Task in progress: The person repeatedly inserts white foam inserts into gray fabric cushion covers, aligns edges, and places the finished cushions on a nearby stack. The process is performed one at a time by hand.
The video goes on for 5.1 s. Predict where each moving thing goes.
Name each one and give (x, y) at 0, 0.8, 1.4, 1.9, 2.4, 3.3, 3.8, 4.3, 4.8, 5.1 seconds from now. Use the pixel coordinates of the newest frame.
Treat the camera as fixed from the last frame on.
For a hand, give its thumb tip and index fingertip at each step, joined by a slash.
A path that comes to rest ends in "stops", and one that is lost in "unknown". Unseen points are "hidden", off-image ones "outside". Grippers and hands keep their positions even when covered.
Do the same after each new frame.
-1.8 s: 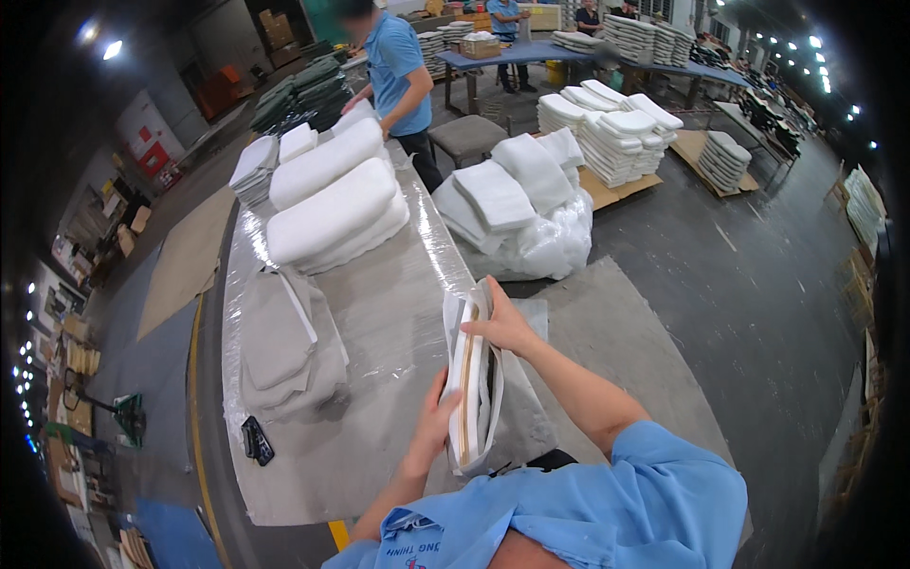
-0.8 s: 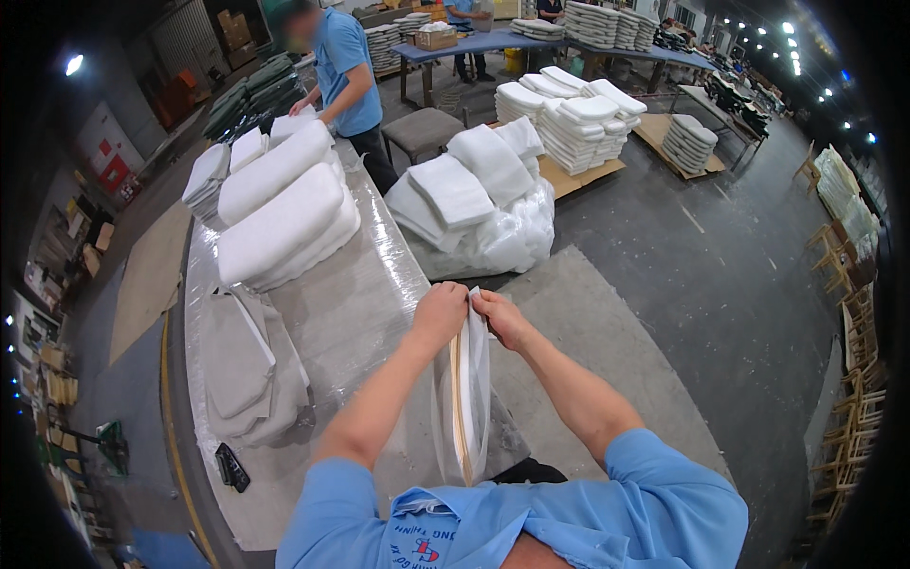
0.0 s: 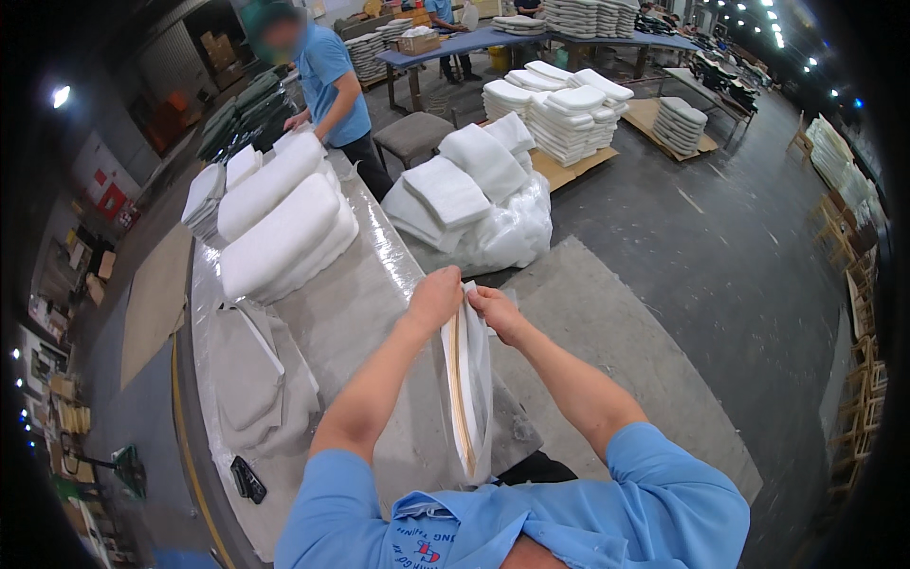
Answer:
gray covered cushion: (465, 384) (463, 383) (448, 379) (438, 394) (412, 426) (448, 469) (497, 520) outside outside outside
left hand: (459, 283)/(453, 281) (446, 293)/(446, 289) (396, 312)/(401, 306) (357, 437)/(378, 432) (320, 468)/(345, 464) (403, 515)/(410, 504) (527, 551)/(524, 536) outside/(614, 568) outside outside
right hand: (465, 290)/(455, 298) (456, 308)/(462, 317) (433, 278)/(428, 283) (485, 302)/(483, 301) (472, 329)/(466, 344) (485, 364)/(490, 372) (440, 448)/(434, 443) outside outside (458, 561)/(456, 554)

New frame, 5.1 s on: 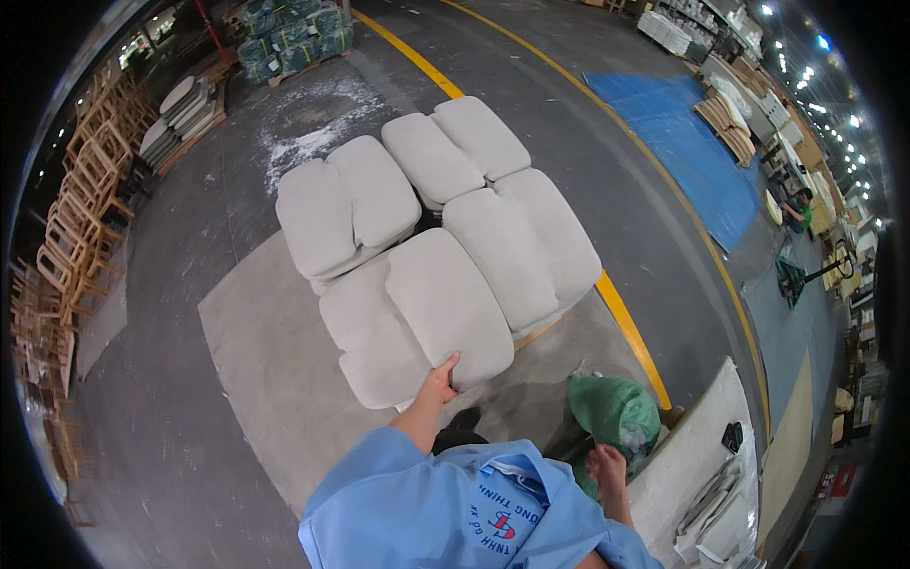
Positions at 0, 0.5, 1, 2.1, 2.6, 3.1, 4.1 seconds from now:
gray covered cushion: (448, 306) (430, 295) (459, 314) hidden hidden hidden hidden
white foam insert: outside outside outside outside outside outside (651, 563)
left hand: (462, 341)/(465, 350) (457, 339)/(451, 342) (490, 365)/(483, 369) (611, 540)/(629, 530) (609, 540)/(627, 530) (667, 487)/(667, 484) (638, 515)/(643, 529)
right hand: (597, 444)/(595, 444) (591, 439)/(585, 439) (601, 484)/(593, 481) outside outside outside outside

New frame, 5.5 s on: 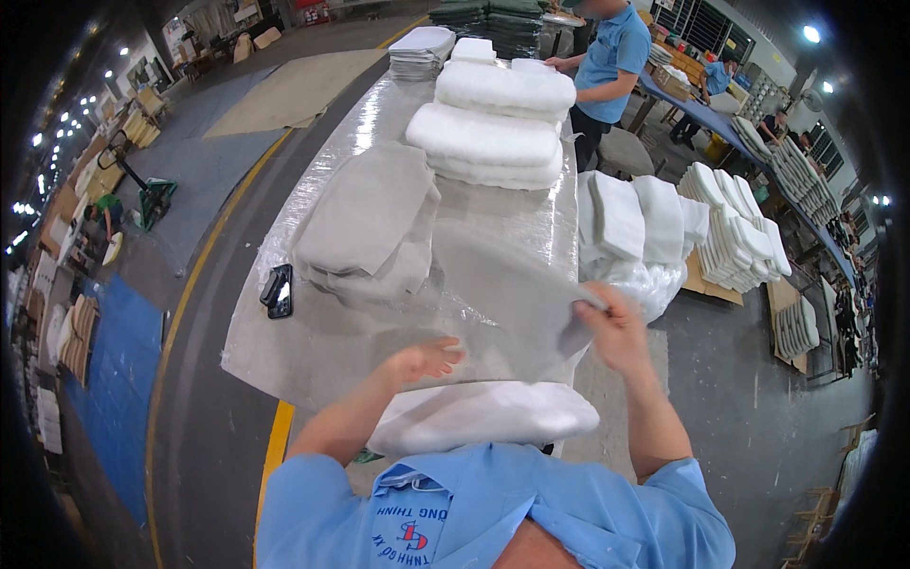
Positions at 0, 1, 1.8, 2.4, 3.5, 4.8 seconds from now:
white foam insert: (483, 413) (483, 413) (483, 413) (483, 413) (483, 413) (539, 423)
gray fabric cushion cover: (512, 299) (612, 347) (659, 345) (648, 383) (551, 416) (457, 398)
left hand: (464, 349)/(459, 344) (572, 287)/(578, 285) (629, 335)/(629, 333) (593, 348)/(633, 344) (406, 428)/(413, 430) (390, 439)/(379, 423)
right hand: (578, 307)/(574, 296) (680, 370)/(683, 342) (722, 365)/(729, 339) (725, 373)/(733, 352) (429, 421)/(436, 425) (424, 379)/(417, 371)

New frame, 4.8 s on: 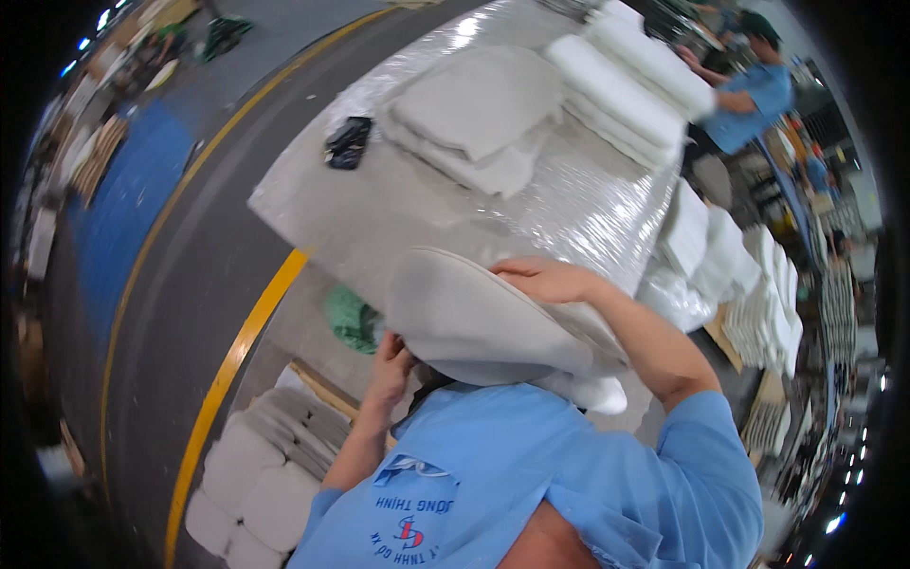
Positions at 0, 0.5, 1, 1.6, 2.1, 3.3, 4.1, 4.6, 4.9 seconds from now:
white foam insert: (576, 384) (570, 348) (638, 371) (627, 374) (564, 346) (582, 365) (621, 389) stops
gray fabric cushion cover: (483, 320) (528, 294) (561, 300) (549, 304) (510, 358) (544, 411) (564, 405) (573, 409) (566, 386)
left hand: (417, 338)/(410, 316) (434, 315)/(436, 302) (423, 306)/(427, 294) (417, 307)/(420, 290) (409, 331)/(412, 320) (547, 407)/(546, 412) (609, 392)/(609, 388) (627, 407)/(625, 410) (616, 400)/(601, 390)
right hand: (495, 289)/(482, 277) (650, 331)/(651, 322) (676, 304)/(676, 301) (663, 317)/(663, 308) (631, 407)/(635, 397) (573, 403)/(563, 394) (604, 405)/(591, 390) (583, 421)/(575, 417) (607, 397)/(605, 398)

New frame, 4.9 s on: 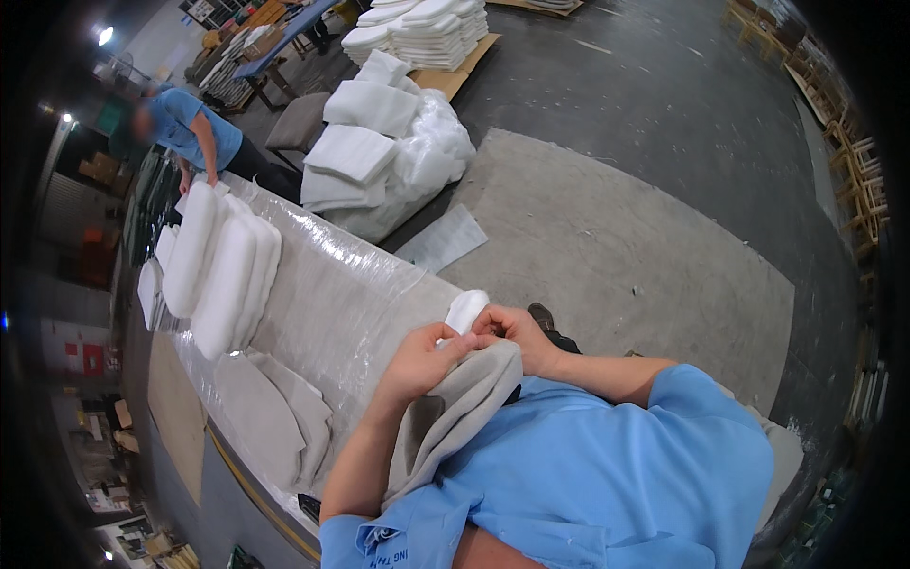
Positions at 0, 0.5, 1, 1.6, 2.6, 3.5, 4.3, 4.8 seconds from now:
gray fabric cushion cover: (455, 405) (453, 411) (449, 415) (453, 415) (457, 401) (450, 356) (452, 360) (446, 394)
left hand: (469, 337)/(464, 350) (468, 350)/(469, 356) (465, 366)/(462, 358) (470, 351)/(478, 346) (483, 330)/(478, 329) (473, 288)/(471, 291) (448, 298)/(457, 296) (441, 462)/(458, 455)
right hand: (472, 341)/(475, 340) (479, 372)/(468, 370) (478, 365)/(492, 364) (488, 365)/(489, 366) (488, 354)/(492, 358) (481, 293)/(479, 303) (476, 314)/(485, 321) (457, 320)/(414, 297)

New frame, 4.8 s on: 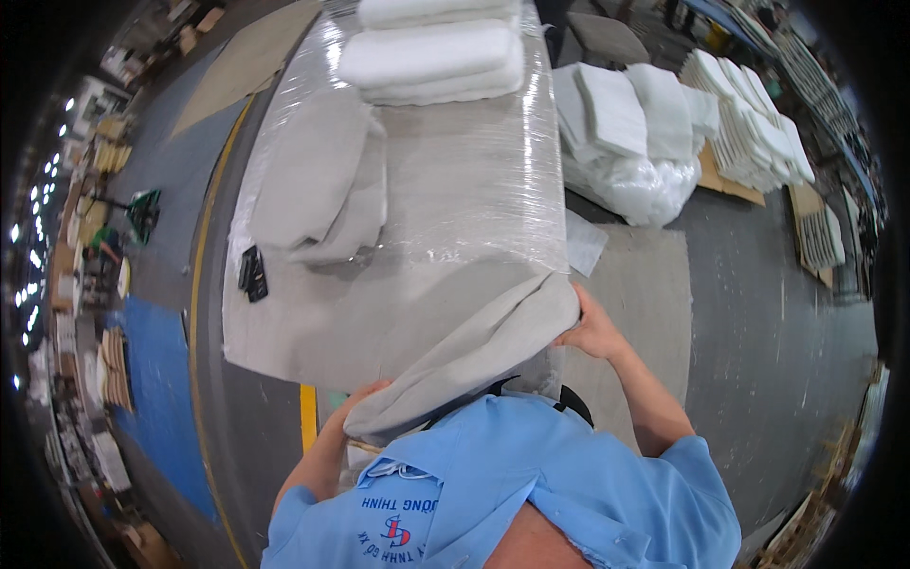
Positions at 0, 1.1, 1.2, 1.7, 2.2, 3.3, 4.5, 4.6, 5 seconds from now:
white foam insert: hidden (519, 234) (519, 225) (551, 299) (569, 289) (519, 309) (564, 277) (565, 276) (574, 281)
gray fabric cushion cover: (466, 356) (533, 322) (515, 308) (517, 370) (540, 359) (552, 374) (487, 326) (490, 327) (517, 339)
left hand: (391, 378)/(404, 385) (502, 260)/(509, 272) (503, 268)/(507, 279) (503, 299)/(500, 313) (554, 312)/(546, 318) (549, 332)/(559, 322) (522, 265)/(525, 277) (523, 266)/(526, 277) (534, 282)/(526, 287)
right hand: (549, 341)/(550, 285) (550, 368)/(558, 339) (536, 369)/(547, 333) (535, 410)/(522, 401) (599, 314)/(591, 305) (588, 321)/(574, 322) (544, 301)/(552, 295) (549, 301)/(558, 297) (586, 296)/(585, 288)

